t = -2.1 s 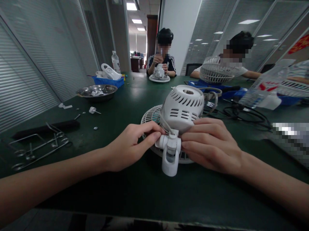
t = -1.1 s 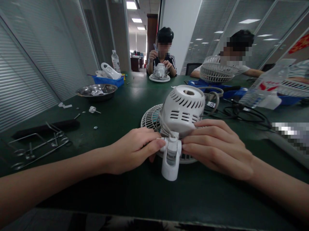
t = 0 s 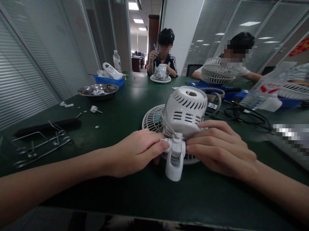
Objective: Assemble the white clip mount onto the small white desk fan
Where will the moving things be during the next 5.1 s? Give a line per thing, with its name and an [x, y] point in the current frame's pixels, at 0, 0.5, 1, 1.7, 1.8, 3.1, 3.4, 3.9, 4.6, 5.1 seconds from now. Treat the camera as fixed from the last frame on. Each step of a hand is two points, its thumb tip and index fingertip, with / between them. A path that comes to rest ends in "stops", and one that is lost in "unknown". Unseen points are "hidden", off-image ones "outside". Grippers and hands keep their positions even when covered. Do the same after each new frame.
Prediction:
small white desk fan with mount: [180, 124] [177, 126] [171, 128] [170, 127] stops
left hand: [170, 143]/[160, 161] [170, 149]/[159, 161] [170, 166]/[155, 170] [174, 158]/[159, 165] [168, 166]/[160, 168] [154, 151]/[163, 148] [155, 157]/[169, 149] [172, 171]/[164, 156] [161, 163]/[171, 149] [162, 164]/[174, 166]
right hand: [192, 150]/[189, 153] [192, 154]/[189, 156] [196, 163]/[190, 167] [185, 163]/[185, 158] [185, 163]/[185, 156] [184, 166]/[183, 158] [185, 166]/[183, 158] [185, 164]/[182, 157] [187, 156]/[184, 151] [186, 159]/[183, 152]

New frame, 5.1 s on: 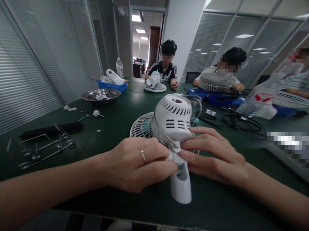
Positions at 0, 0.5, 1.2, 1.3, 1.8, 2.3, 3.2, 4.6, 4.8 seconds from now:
small white desk fan with mount: [169, 132] [169, 130] [171, 129] [172, 128] [169, 125] [170, 126] [174, 124] [170, 110] [173, 110]
small white desk fan: [155, 82] [155, 82] [155, 82] [155, 82] [155, 82] [155, 82] [141, 84] [139, 92] [140, 91]
round teal dial cap: [156, 73] [156, 73] [156, 73] [156, 73] [156, 73] [156, 73] [156, 73] [154, 65] [157, 63]
left hand: [162, 167]/[173, 169] [160, 166]/[173, 163] [173, 175]/[182, 162] [173, 172]/[179, 157] [158, 149]/[164, 148] [145, 111]/[147, 112] [136, 91]/[134, 87] [141, 96]/[139, 91] [141, 96]/[139, 91]
right hand: [184, 163]/[181, 156] [186, 160]/[184, 155] [189, 196]/[191, 159] [186, 194]/[190, 159] [180, 166]/[174, 149] [176, 181]/[169, 143] [179, 181]/[170, 143] [183, 136]/[178, 117] [184, 128]/[185, 117]

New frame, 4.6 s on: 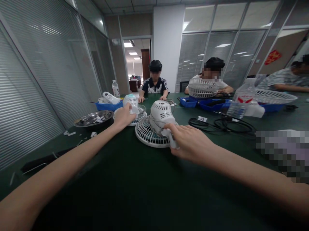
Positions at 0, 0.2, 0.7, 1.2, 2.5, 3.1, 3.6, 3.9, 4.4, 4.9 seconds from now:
small white desk fan with mount: [158, 124] [160, 124] [172, 129] [182, 128] [163, 119] [134, 113] [146, 104] [152, 102] [152, 101] [150, 99]
small white desk fan: [130, 111] [131, 110] [138, 112] [139, 115] [128, 172] [138, 174] [143, 175] [146, 167] [147, 146] [149, 135]
round teal dial cap: [131, 96] [132, 96] [139, 97] [137, 99] [121, 130] [133, 135] [138, 138] [140, 133] [135, 117] [140, 108]
left hand: [134, 114]/[132, 109] [134, 113]/[132, 109] [143, 116]/[141, 112] [137, 120]/[133, 115] [112, 202]/[105, 192] unknown
right hand: [172, 148]/[166, 130] [172, 140]/[172, 129] [189, 144]/[187, 137] [202, 140]/[202, 133] [173, 129]/[172, 124] [143, 122]/[144, 115] [153, 111]/[154, 107] [155, 110]/[156, 106] [154, 109]/[154, 106] [153, 105]/[153, 102]

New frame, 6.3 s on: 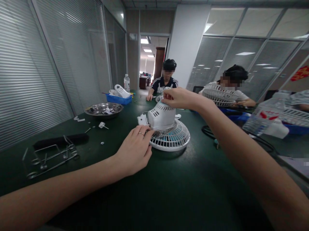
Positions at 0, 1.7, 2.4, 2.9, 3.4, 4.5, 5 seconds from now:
small white desk fan: [165, 126] [165, 126] [165, 126] [166, 126] [170, 127] [169, 134] [167, 132]
round teal dial cap: [166, 100] [194, 96] [179, 117] [178, 118] hidden hidden hidden
white clip mount bracket: hidden hidden hidden hidden hidden [197, 154] [209, 146]
left hand: [151, 145]/[155, 131] [142, 140]/[138, 137] [140, 138]/[141, 126] [145, 142]/[147, 132] [161, 162]/[168, 157] [182, 131]/[190, 119] [194, 131]/[189, 127]
right hand: [162, 101]/[164, 101] [188, 104]/[188, 101] [181, 119]/[180, 120] [191, 122]/[189, 121] unknown

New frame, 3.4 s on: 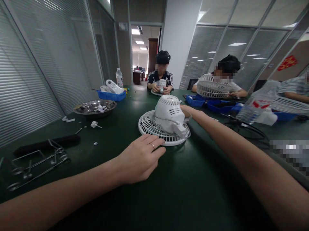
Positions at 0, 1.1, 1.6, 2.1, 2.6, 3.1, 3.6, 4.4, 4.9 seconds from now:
small white desk fan: [166, 122] [166, 130] [163, 128] [149, 139] stops
white clip mount bracket: hidden [195, 148] [206, 140] [198, 133] [189, 136] stops
teal-headed bolt: [214, 136] [214, 136] [214, 136] [214, 136] [214, 136] [216, 133] [208, 129] [185, 148] [183, 148]
left hand: [158, 160]/[165, 154] [179, 126]/[187, 113] [191, 125]/[186, 122] [184, 135]/[182, 125] [182, 133]/[187, 128] [184, 139]/[186, 131] [183, 141]/[187, 130] [183, 135]/[183, 132] [184, 137]/[182, 134]

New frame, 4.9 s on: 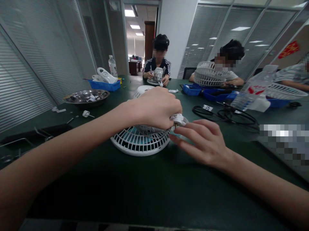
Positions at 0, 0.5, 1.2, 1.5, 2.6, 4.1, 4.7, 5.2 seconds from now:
white clip mount bracket: [179, 120] [177, 119] [177, 124] [177, 123] [178, 122] [177, 123] [176, 126] [180, 124]
left hand: [176, 121]/[174, 118] [175, 121]/[175, 117] [171, 123]/[167, 121] [171, 128]/[169, 123] [174, 124]/[175, 123] [171, 126]/[171, 125] [171, 128]/[174, 126] [170, 131]/[172, 125]
right hand: [176, 138]/[177, 142] [179, 134]/[177, 137] [179, 133]/[177, 135] [180, 132]/[178, 133] [177, 136]/[177, 138] [176, 135]/[174, 136] [177, 133]/[176, 136] [176, 131]/[180, 126]

